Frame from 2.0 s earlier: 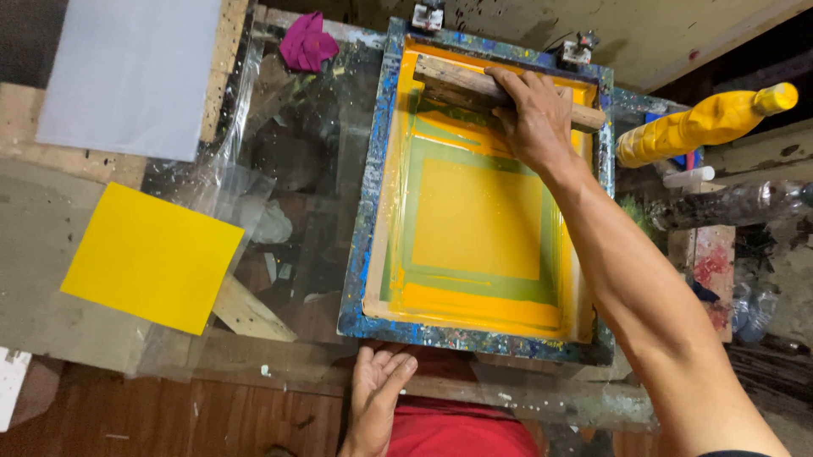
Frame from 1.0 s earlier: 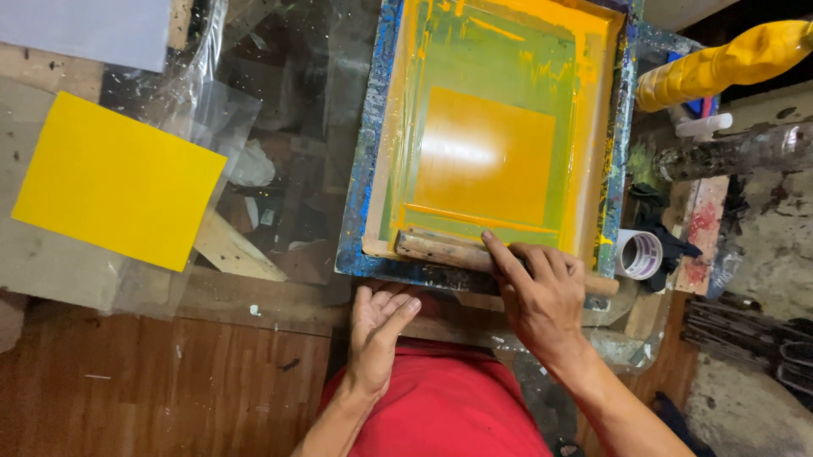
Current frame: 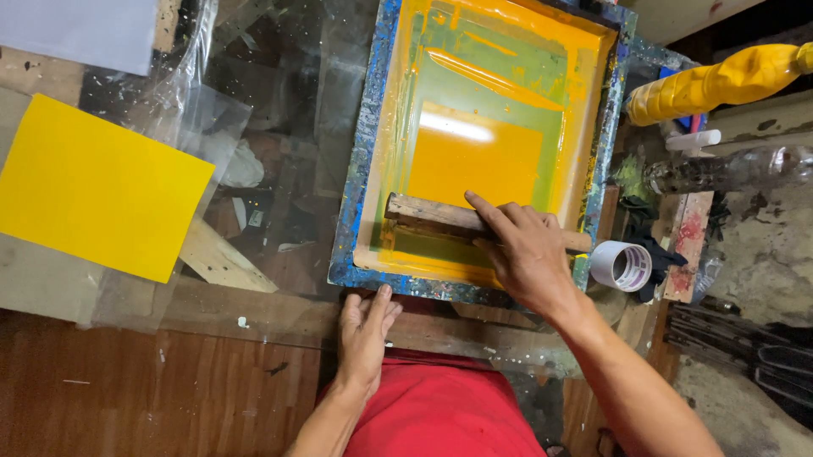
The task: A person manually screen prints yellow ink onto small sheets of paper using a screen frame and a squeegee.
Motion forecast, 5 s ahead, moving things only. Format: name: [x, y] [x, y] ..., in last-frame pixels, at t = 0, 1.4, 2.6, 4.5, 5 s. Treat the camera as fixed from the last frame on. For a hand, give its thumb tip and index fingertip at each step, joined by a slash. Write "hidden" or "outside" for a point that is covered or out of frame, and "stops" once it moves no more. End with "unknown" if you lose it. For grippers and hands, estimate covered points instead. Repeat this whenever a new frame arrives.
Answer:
wooden squeegee: [486, 226] [526, 160] outside outside hidden
blue screen printing frame: [485, 142] [495, 130] [755, 67] [724, 70] [628, 79]
clear sheet with yellow print: hidden hidden [492, 188] [500, 188] [165, 134]
left hand: [383, 291]/[378, 304] [399, 305]/[379, 324] [415, 255]/[402, 247] [436, 259]/[441, 237] [38, 234]/[41, 210]
right hand: [485, 243]/[471, 197] [528, 175]/[539, 145] outside outside unknown

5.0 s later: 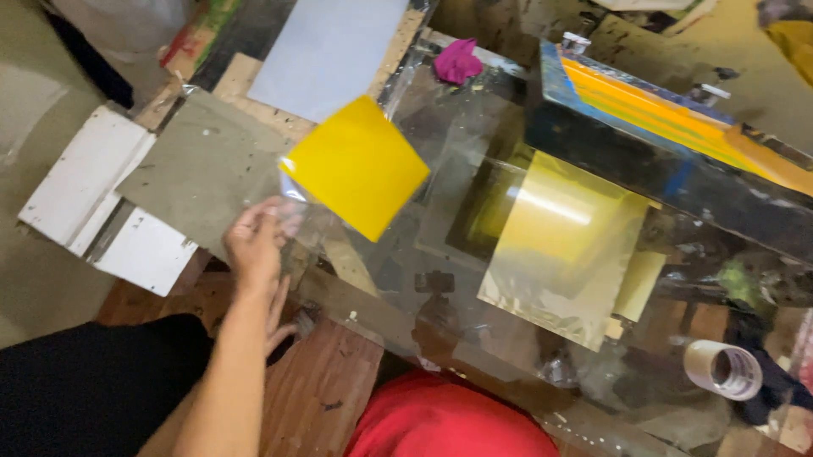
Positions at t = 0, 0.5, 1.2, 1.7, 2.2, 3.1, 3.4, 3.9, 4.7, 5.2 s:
wooden squeegee: hidden hidden [673, 174] [639, 111] [604, 228] [607, 208] [616, 182] [572, 280] [600, 189] [628, 189]
blue screen printing frame: [693, 166] [645, 168] [585, 228] [578, 228] [588, 214] [586, 213] [583, 213] [582, 207] [581, 216] [594, 211]
clear sheet with yellow print: [357, 169] [264, 178] hidden hidden hidden hidden hidden hidden hidden hidden
left hand: [274, 212]/[279, 199] [231, 233]/[189, 234] [481, 337]/[467, 329] [474, 338]/[461, 331] [477, 335]/[459, 338] [484, 330]/[470, 329] [475, 319]/[471, 316] [475, 316]/[459, 319] [474, 319]/[465, 308] [489, 325]/[465, 323]

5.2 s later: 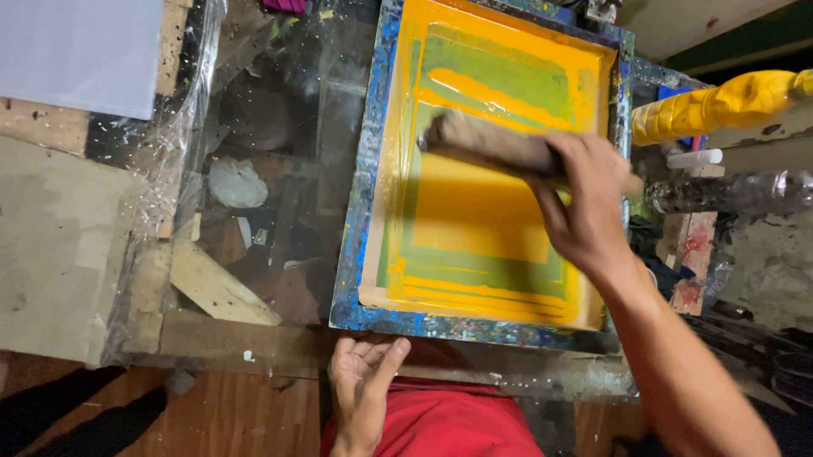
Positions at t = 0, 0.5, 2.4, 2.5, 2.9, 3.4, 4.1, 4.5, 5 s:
wooden squeegee: [527, 155] [805, 211] outside [797, 101] [673, 287] [521, 308] [528, 77] [514, 108] [501, 277]
blue screen printing frame: [493, 175] [610, 170] [598, 105] [592, 137] [574, 192] [496, 181] [487, 175] stops
clear sheet with yellow print: hidden [491, 282] [240, 220] [209, 249] [89, 399] [89, 399] hidden hidden hidden
left hand: [403, 343]/[376, 346] [446, 337]/[412, 285] [147, 374]/[146, 345] [64, 324]/[25, 316] [392, 383]/[346, 314] [404, 360]/[365, 363] [403, 351]/[386, 332] [400, 348]/[378, 347] [396, 340]/[377, 343]
right hand: [529, 176]/[536, 142] outside outside/[768, 189] outside/[791, 226] [700, 306]/[748, 283] [516, 319]/[506, 281] [525, 100]/[523, 56] [507, 129]/[499, 90] [514, 293]/[490, 254]

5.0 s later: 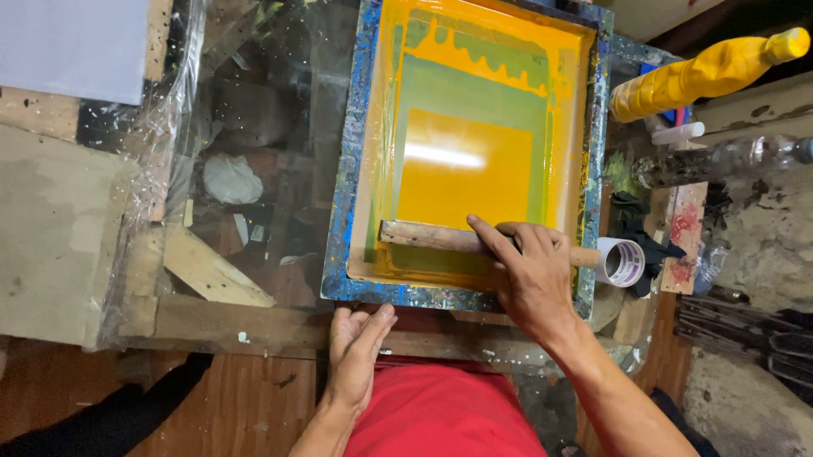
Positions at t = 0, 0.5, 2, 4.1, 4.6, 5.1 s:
wooden squeegee: [488, 245] [484, 229] [478, 170] hidden hidden hidden
blue screen printing frame: [470, 150] [472, 146] [470, 143] [563, 24] [521, 31] [536, 92]
clear sheet with yellow print: hidden hidden hidden [488, 190] [384, 186] [174, 206]
left hand: [386, 311]/[368, 315] [385, 305]/[375, 294] [380, 297]/[372, 289] [411, 261]/[412, 258] [262, 240]/[244, 234] [52, 285]/outside
right hand: [501, 261]/[477, 222] [497, 232]/[476, 198] [474, 193]/[463, 147] outside [756, 78]/[759, 25] [730, 132]/[697, 124]

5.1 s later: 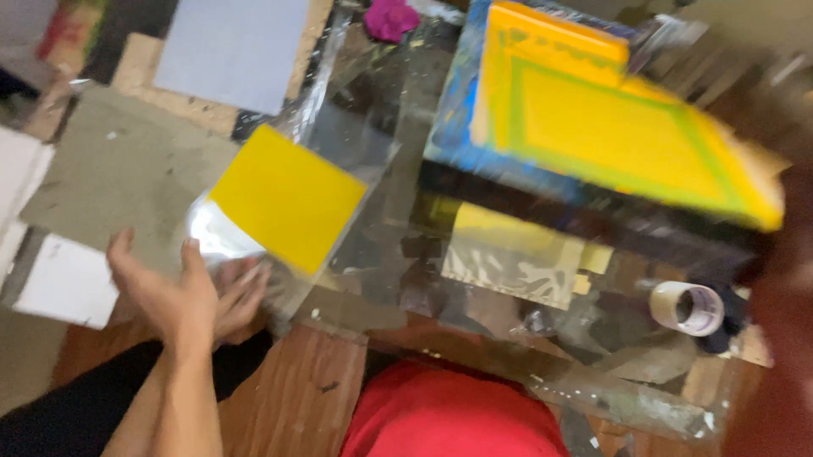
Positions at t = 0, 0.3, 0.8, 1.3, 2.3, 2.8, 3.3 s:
wooden squeegee: hidden [626, 253] [591, 99] [561, 194] [568, 122] [541, 251] [533, 243]
blue screen printing frame: [597, 133] [574, 153] [547, 177] [542, 174] stops
clear sheet with yellow print: [287, 199] [190, 281] hidden hidden hidden hidden hidden
left hand: [196, 247]/[147, 233] [468, 331]/[448, 311] [453, 317]/[444, 301] [453, 316]/[430, 318] [455, 312]/[443, 303] [435, 299]/[429, 308] [436, 298]/[431, 302]
right hand: [793, 178]/[761, 170] [664, 269]/[679, 242] [582, 108]/[584, 84] [556, 202]/[552, 184] [558, 133]/[561, 107] [552, 272]/[536, 222] [533, 262]/[520, 218]

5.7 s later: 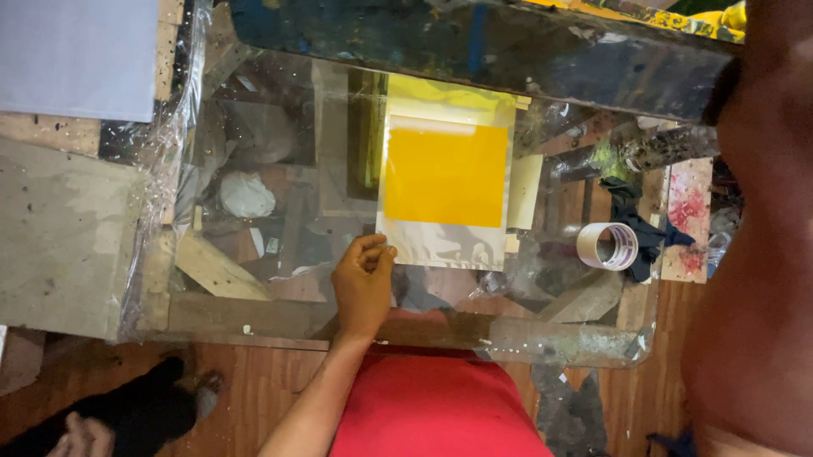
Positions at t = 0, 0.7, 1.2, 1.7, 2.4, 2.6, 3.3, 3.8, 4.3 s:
wooden squeegee: hidden hidden [590, 148] [493, 98] [470, 138] [468, 240] [467, 134] [462, 193] [455, 216]
blue screen printing frame: hidden [532, 49] [469, 104] [454, 143] [449, 142] [451, 145] [447, 144] [447, 147] [449, 141]
clear sheet with yellow print: [446, 175] [332, 188] [146, 236] [146, 236] hidden hidden hidden hidden hidden
left hand: [394, 250]/[390, 244] [228, 245]/[219, 239] [239, 298]/[200, 269] [384, 304]/[372, 289] [382, 301]/[364, 299] [383, 300]/[365, 300] [383, 300]/[368, 285] [367, 287]/[364, 282] [367, 285]/[362, 286]

